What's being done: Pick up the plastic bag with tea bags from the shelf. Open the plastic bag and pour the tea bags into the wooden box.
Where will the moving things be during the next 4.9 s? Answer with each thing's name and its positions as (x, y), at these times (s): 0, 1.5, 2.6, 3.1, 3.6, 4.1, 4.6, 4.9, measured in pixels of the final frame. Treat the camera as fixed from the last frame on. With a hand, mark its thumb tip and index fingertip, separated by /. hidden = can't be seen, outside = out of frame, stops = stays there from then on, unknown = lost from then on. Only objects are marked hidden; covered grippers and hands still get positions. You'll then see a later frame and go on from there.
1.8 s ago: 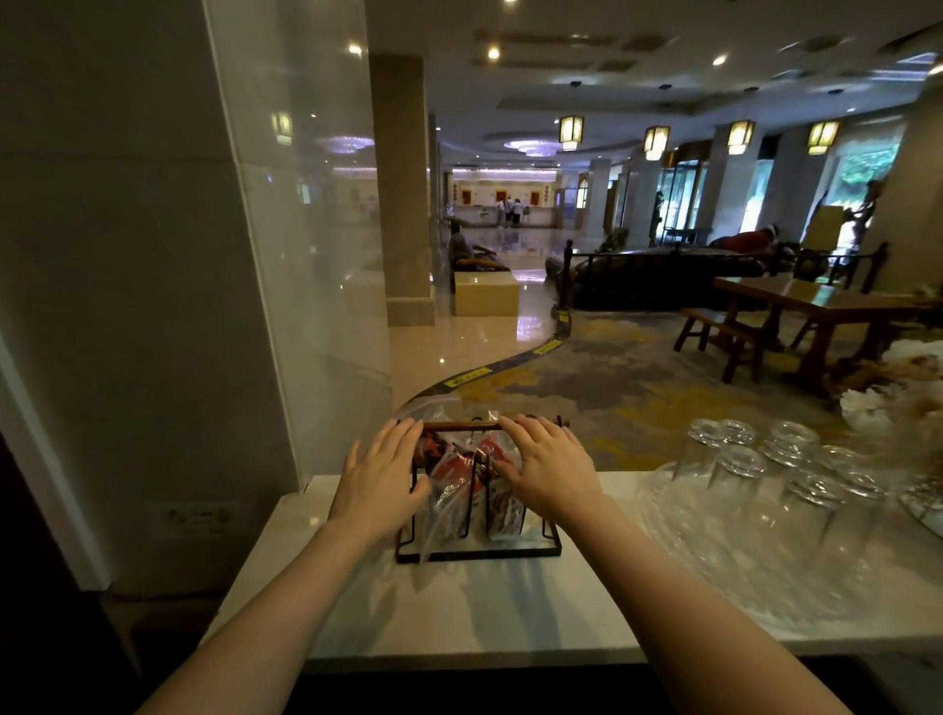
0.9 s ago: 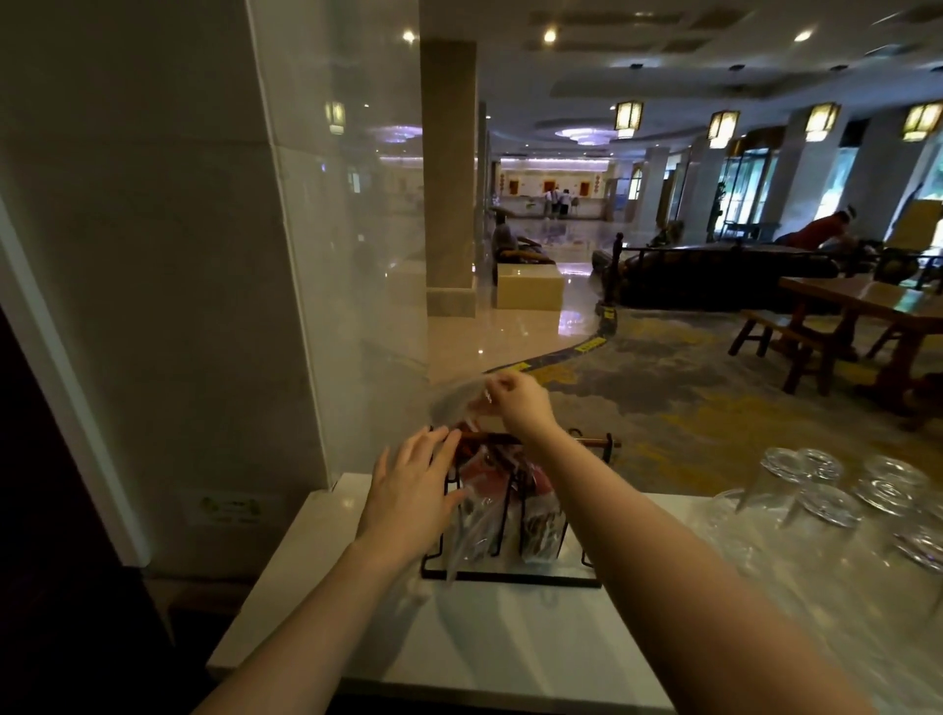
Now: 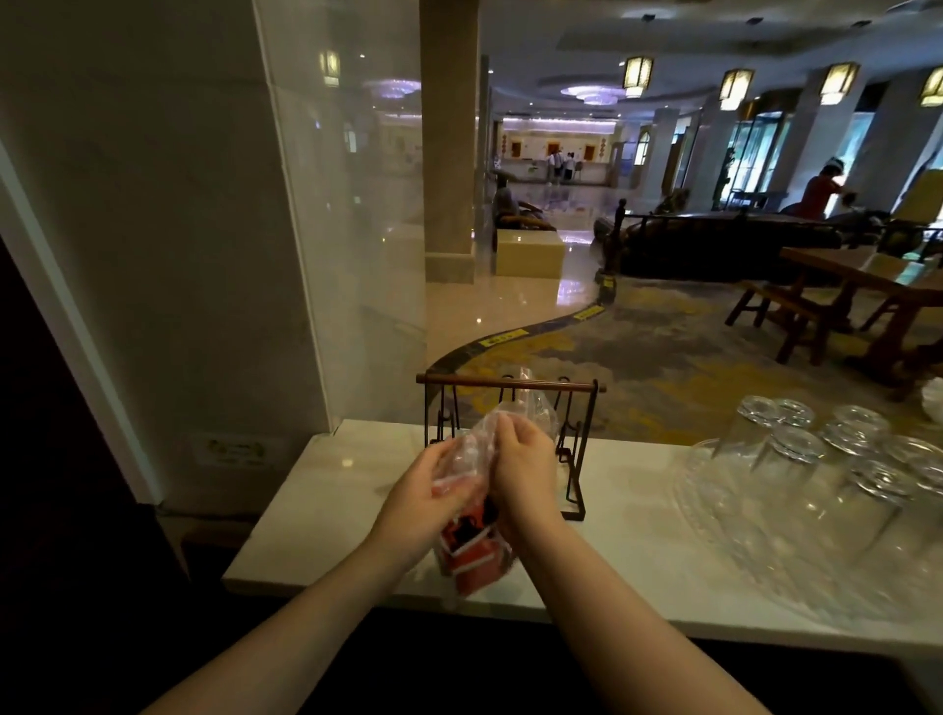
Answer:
clear plastic bag for brown tea bags: (533, 405) (533, 405) (536, 447) (558, 581) outside outside outside outside
clear plastic bag for green tea bags: hidden (506, 531) (455, 487) (459, 503) outside outside outside outside
clear plastic bag for red tea bags: (474, 516) (403, 562) (371, 519) (397, 535) outside outside outside outside
left hand: (486, 464)/(475, 438) (480, 457)/(477, 401) (434, 428)/(453, 389) (439, 427)/(452, 393) (373, 687)/(387, 668) outside outside outside
right hand: (496, 420)/(476, 428) (504, 472)/(487, 474) (526, 451)/(529, 457) (558, 453)/(546, 457) (568, 685)/(549, 692) outside outside outside

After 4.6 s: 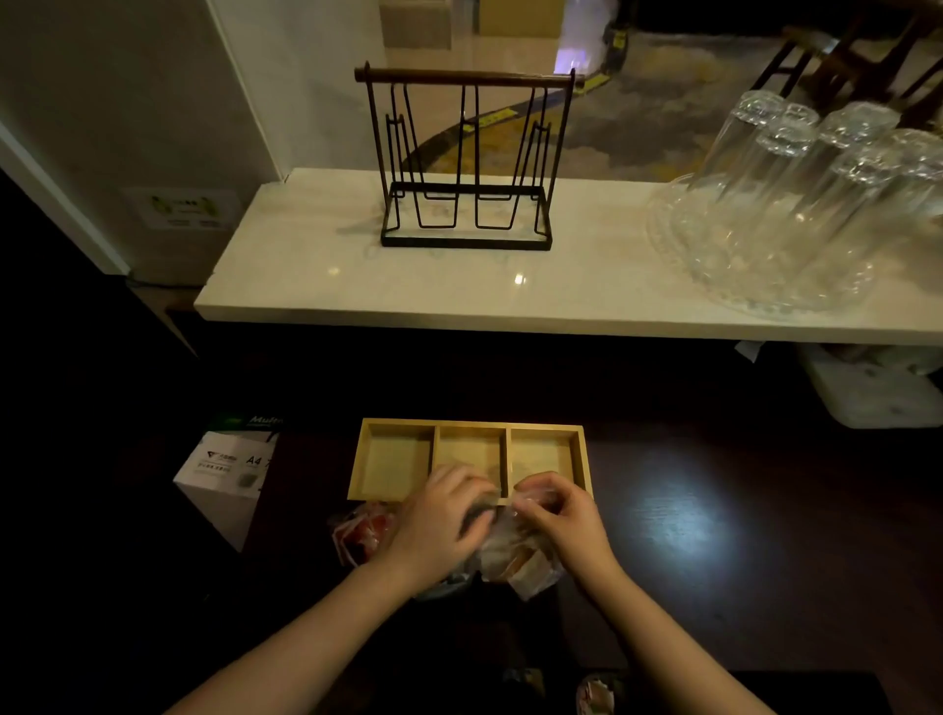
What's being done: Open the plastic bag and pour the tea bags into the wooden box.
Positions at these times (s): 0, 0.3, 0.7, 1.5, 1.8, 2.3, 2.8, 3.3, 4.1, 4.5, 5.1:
clear plastic bag for brown tea bags: (519, 556) (520, 554) (524, 562) (529, 579) (527, 573) (524, 562) (495, 534) (466, 411) (484, 404) (492, 402) (514, 408)
left hand: (491, 507)/(495, 488) (507, 504)/(506, 496) (513, 536)/(518, 540) (521, 537)/(521, 542) (514, 532)/(516, 541) (503, 517)/(507, 536) (466, 477)/(473, 495) (412, 394)/(426, 384) (423, 363)/(427, 372) (444, 347)/(445, 348) (500, 343)/(496, 337)
right hand: (515, 504)/(515, 491) (521, 494)/(517, 497) (533, 491)/(543, 487) (515, 541)/(512, 522) (512, 538)/(513, 538) (523, 540)/(510, 507) (496, 487)/(507, 488) (543, 374)/(537, 356) (557, 387)/(552, 390) (563, 396)/(554, 400) (574, 406)/(566, 412)

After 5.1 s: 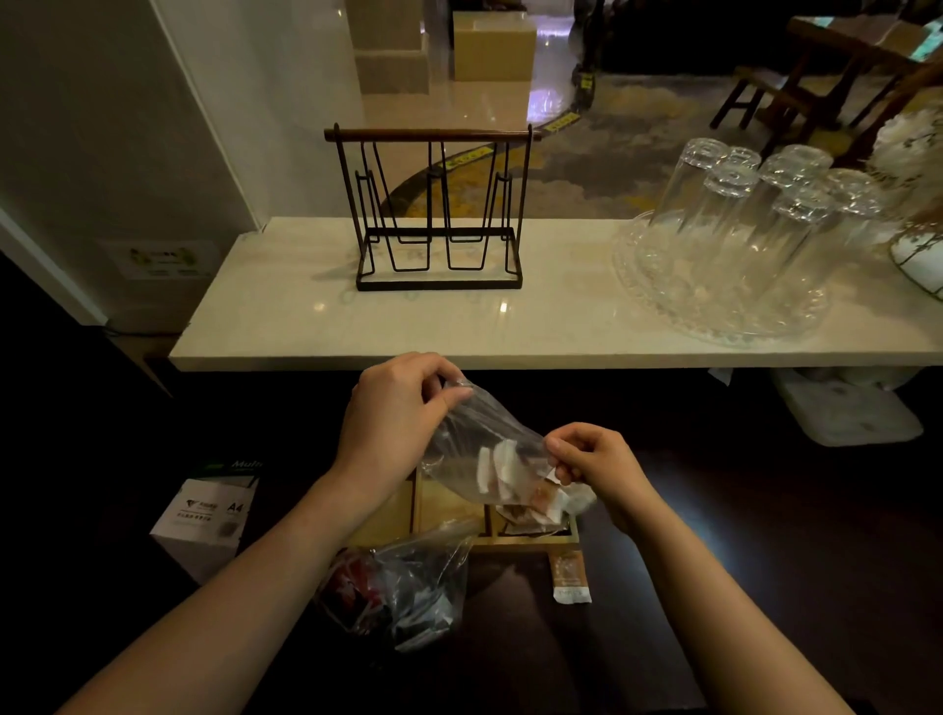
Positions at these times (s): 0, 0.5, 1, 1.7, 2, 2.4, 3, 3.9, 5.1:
clear plastic bag for brown tea bags: (486, 450) (507, 447) (526, 447) (626, 460) (640, 509) (575, 461) stops
clear plastic bag for green tea bags: (423, 590) (423, 590) (423, 590) (423, 590) (428, 574) (411, 574) (387, 578) (397, 567) (389, 514)
brown and white tea bag: hidden hidden hidden (457, 505) (457, 505) (457, 505) (450, 500) (526, 499) hidden
left hand: (468, 387)/(464, 381) (496, 378)/(498, 363) (525, 379)/(524, 364) (446, 515)/(442, 487) (437, 528)/(437, 530) (425, 550)/(424, 559) (410, 583)/(413, 583) (423, 537)/(421, 545) (438, 508)/(425, 515)
right hand: (549, 442)/(542, 448) (570, 436)/(561, 442) (565, 439)/(555, 445) (704, 487)/(701, 490) (708, 534)/(717, 536) (552, 513)/(552, 489) (454, 507)/(442, 490) (517, 509)/(513, 496) (422, 483)/(424, 487)

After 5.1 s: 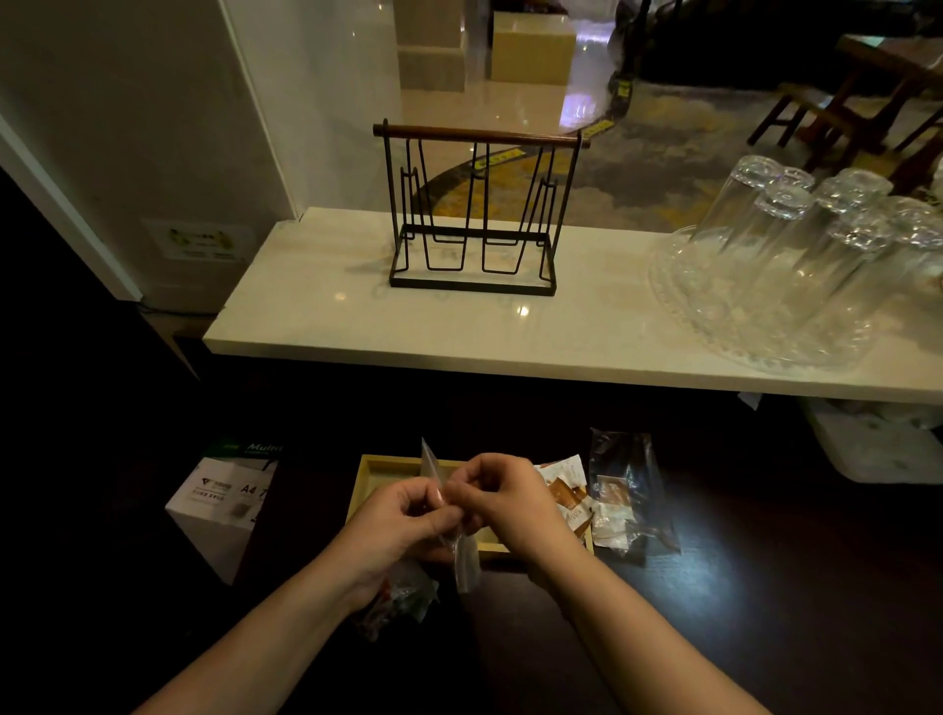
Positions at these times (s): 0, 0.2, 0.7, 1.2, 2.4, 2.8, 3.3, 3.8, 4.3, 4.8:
clear plastic bag for green tea bags: (454, 528) (463, 527) (439, 501) (445, 516) (404, 451) (390, 457) (395, 453) (425, 438) (514, 425) (691, 500)
left hand: (462, 512)/(448, 518) (459, 505)/(468, 521) (452, 489)/(467, 500) (454, 489)/(463, 507) (366, 459)/(401, 465) (315, 434)/(321, 461) (342, 421)/(325, 452) (404, 425)/(378, 442) (388, 436)/(385, 444) (443, 469)/(432, 438)
right hand: (446, 486)/(447, 490) (455, 486)/(453, 489) (448, 496)/(439, 473) (449, 478)/(447, 479) (428, 391)/(428, 375) (470, 429)/(461, 410) (478, 454)/(472, 439) (500, 458)/(496, 460) (593, 451)/(593, 454) (703, 497)/(708, 497)

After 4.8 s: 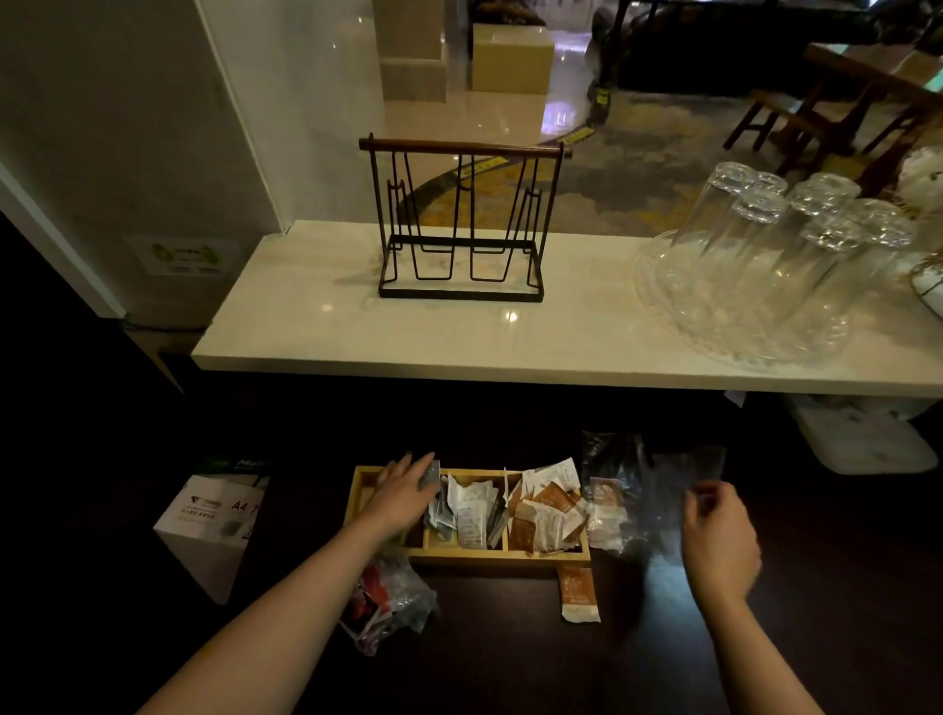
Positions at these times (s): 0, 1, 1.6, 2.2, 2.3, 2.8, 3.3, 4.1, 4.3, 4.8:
clear plastic bag for green tea bags: (682, 498) (682, 475) (687, 503) stops
clear plastic bag for red tea bags: (387, 601) (387, 601) (382, 583) (374, 594) (380, 595) (399, 593) (403, 587) (402, 590) (400, 590) (397, 578)
green and white tea bag: (432, 473) (457, 498) (457, 498) (457, 498) (457, 498) (457, 498) (457, 498) (457, 498) (457, 498) hidden
left hand: (437, 477)/(426, 447) (420, 511)/(413, 507) (378, 546)/(384, 558) (364, 546)/(361, 551) (362, 546)/(355, 547) (389, 554)/(409, 577) (393, 562)/(396, 585) (404, 559)/(407, 582) (392, 572)/(388, 589) (368, 567)/(356, 594)
right hand: (693, 495)/(699, 495) (665, 497)/(675, 492) (395, 562)/(393, 545) (402, 589)/(385, 577) (404, 583)/(392, 574) (397, 570)/(389, 574) (409, 558)/(408, 562) (407, 553)/(406, 556) (415, 543)/(411, 544) (484, 556)/(465, 521)

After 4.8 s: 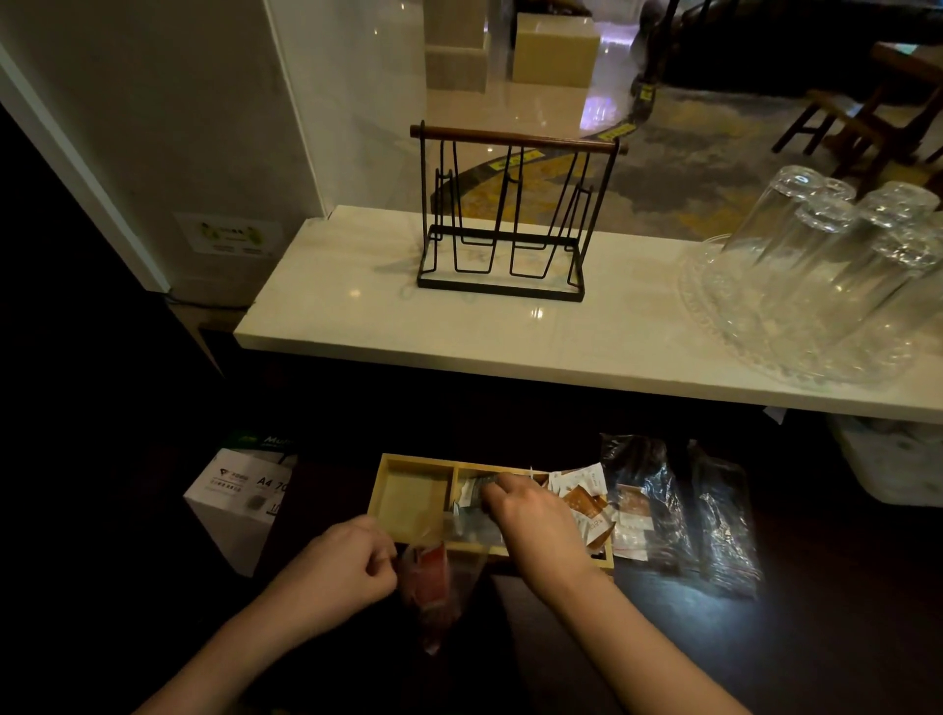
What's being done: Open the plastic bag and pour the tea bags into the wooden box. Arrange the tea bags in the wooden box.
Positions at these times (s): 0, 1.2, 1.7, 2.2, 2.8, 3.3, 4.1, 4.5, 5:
clear plastic bag for red tea bags: (439, 575) (373, 547) (338, 479) (359, 472) (382, 462) (393, 453) (497, 424) (648, 467) (692, 509)
left hand: (395, 556)/(383, 582) (322, 513)/(389, 539) (263, 443)/(275, 468) (297, 427)/(296, 450) (353, 412)/(342, 423) (388, 396)/(375, 399) (411, 480)/(409, 453) (449, 510)/(428, 456) (455, 504)/(428, 495)
right hand: (509, 555)/(493, 518) (377, 447)/(376, 457) (431, 453)/(427, 467) (429, 467)/(426, 480) (440, 476)/(436, 489) (436, 476)/(430, 488) (578, 442)/(567, 451) (714, 505)/(706, 509) (723, 550)/(724, 578)

